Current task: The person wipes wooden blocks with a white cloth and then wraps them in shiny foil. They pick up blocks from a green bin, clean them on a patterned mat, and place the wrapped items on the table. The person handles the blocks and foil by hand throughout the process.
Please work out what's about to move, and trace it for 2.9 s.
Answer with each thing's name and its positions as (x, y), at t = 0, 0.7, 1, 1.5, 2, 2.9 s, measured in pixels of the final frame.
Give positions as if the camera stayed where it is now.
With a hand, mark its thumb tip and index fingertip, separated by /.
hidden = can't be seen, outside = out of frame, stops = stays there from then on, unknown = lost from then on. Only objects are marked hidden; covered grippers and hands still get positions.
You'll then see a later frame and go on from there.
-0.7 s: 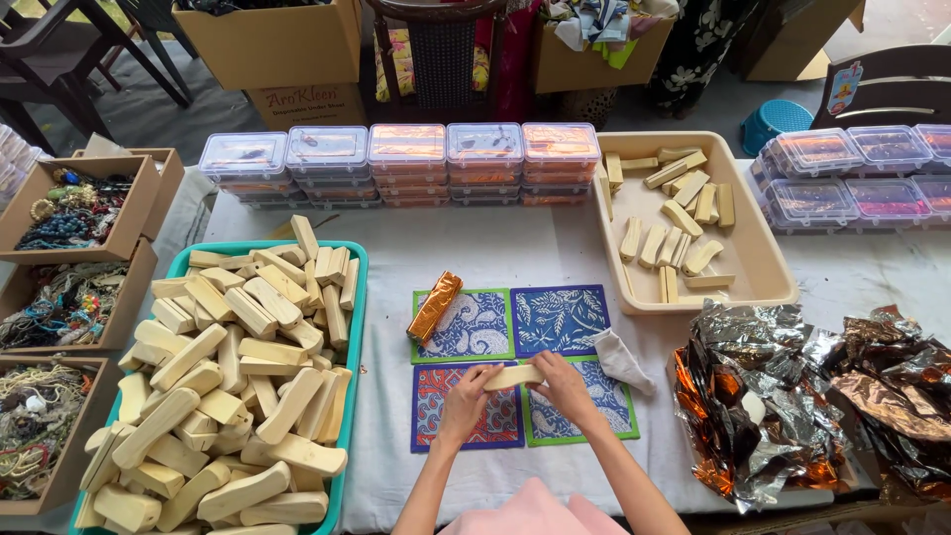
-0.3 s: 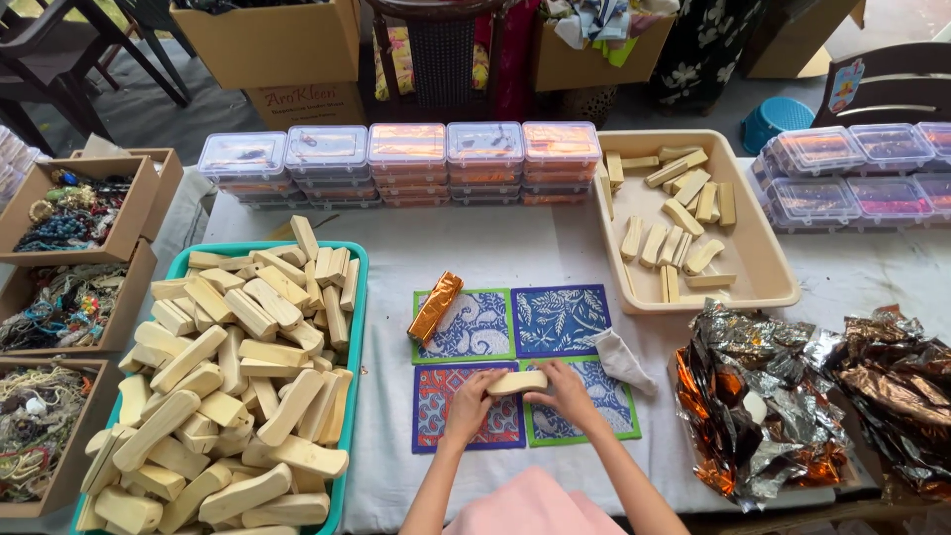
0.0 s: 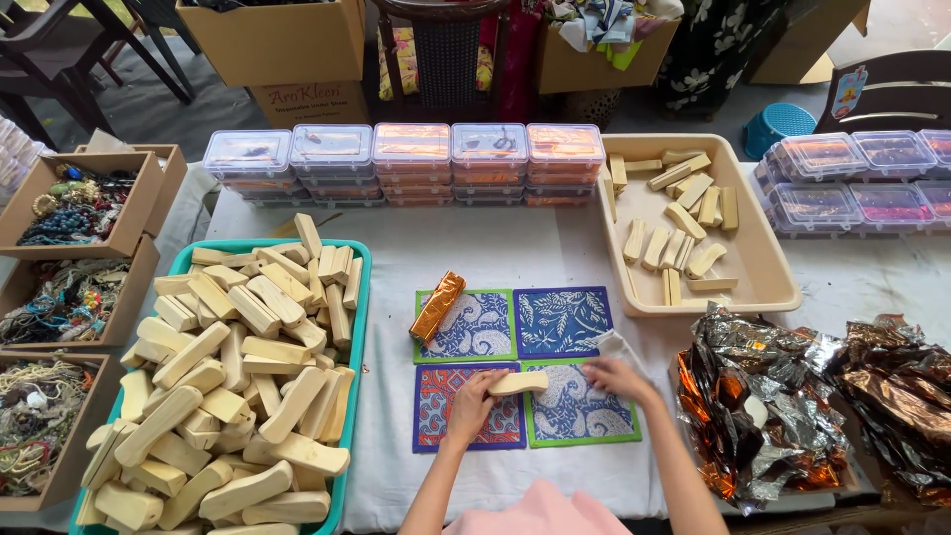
white cloth: (623, 354) (655, 351) stops
right hand: (584, 367)/(584, 360) (536, 394)/(529, 367) (535, 391)/(529, 364) stops

